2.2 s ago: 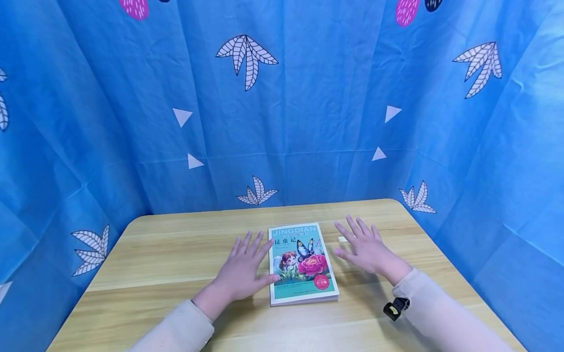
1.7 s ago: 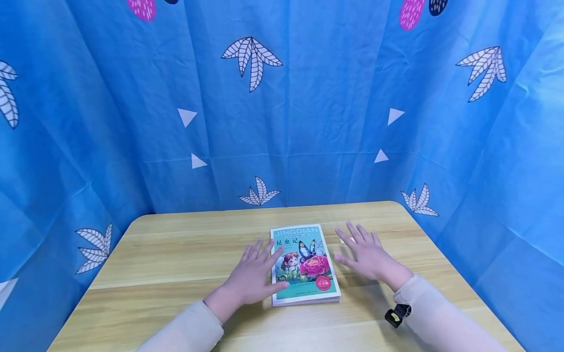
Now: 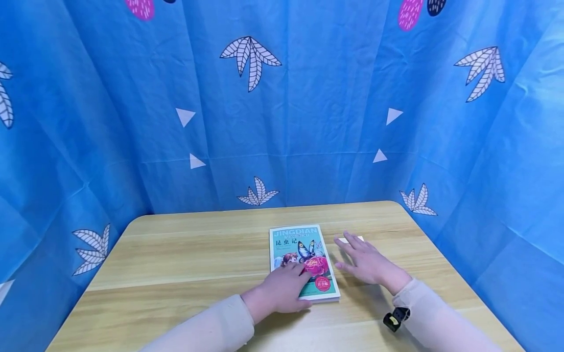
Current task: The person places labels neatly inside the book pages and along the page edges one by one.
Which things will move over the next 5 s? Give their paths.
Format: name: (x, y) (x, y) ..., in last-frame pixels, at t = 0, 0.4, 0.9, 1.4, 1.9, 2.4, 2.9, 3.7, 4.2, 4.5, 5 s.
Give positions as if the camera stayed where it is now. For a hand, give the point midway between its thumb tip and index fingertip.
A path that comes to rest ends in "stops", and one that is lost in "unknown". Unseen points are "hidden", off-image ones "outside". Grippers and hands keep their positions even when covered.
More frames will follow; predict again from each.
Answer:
left hand: (309, 290) (311, 292) (311, 296) (308, 298) (308, 296) (309, 288) (308, 279) (301, 269) (302, 272) stops
right hand: (334, 252) (331, 254) (331, 256) (332, 254) (327, 249) (325, 244) (325, 238) (320, 232) (316, 229) (313, 227) (310, 226)

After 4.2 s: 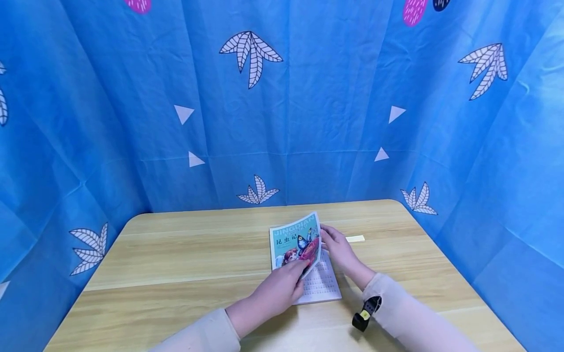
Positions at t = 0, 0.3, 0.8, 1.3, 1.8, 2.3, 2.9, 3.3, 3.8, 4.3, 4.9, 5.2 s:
paperback book with teal illustrated cover: (301, 254) (300, 254) (300, 255) (300, 254) (300, 258) (299, 261) (299, 262) (297, 262) (295, 263) (290, 265) (282, 267) (281, 269)
left hand: (303, 272) (303, 274) (304, 274) (306, 277) (292, 267) (276, 256) (263, 250) (254, 248) (244, 246) (237, 247) (225, 242) (225, 244)
right hand: (317, 228) (314, 227) (311, 225) (309, 225) (304, 224) (296, 224) (289, 224) (285, 224) (277, 224) (271, 231) (258, 243) (254, 248)

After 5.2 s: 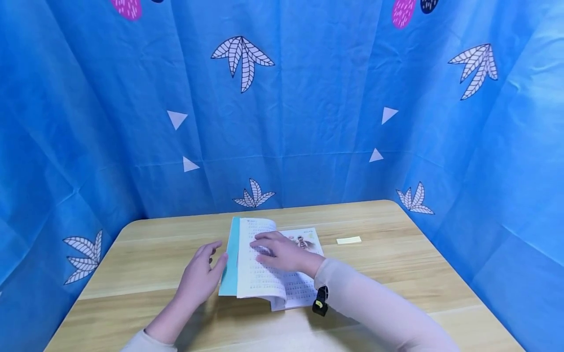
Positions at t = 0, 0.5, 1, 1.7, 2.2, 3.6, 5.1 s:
left hand: (220, 248) (219, 252) (220, 257) (226, 264) (230, 270) (248, 279) unknown

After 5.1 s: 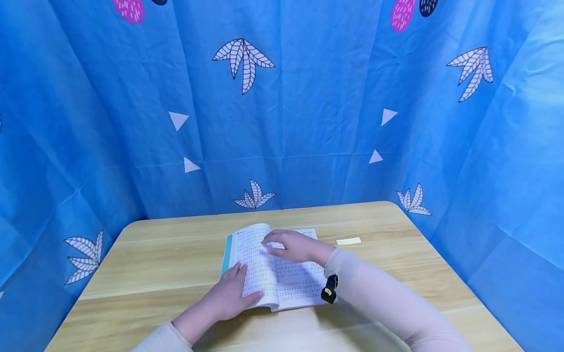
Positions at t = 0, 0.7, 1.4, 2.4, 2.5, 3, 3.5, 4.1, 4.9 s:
right hand: (260, 249) (278, 243) (300, 236) (327, 230) (329, 231) (335, 232) (339, 235) (340, 237) (339, 241)

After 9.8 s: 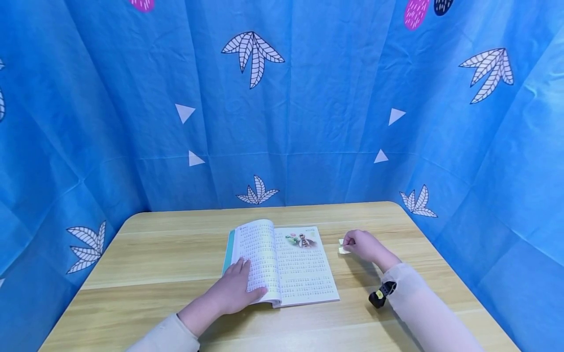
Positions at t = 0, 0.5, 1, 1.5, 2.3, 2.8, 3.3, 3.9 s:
pale yellow sticky label: (344, 250) (344, 254) (342, 258) (340, 261) (337, 268) (335, 271) stops
right hand: (342, 249) (341, 251) (340, 255) (339, 260) (335, 265) (332, 268) stops

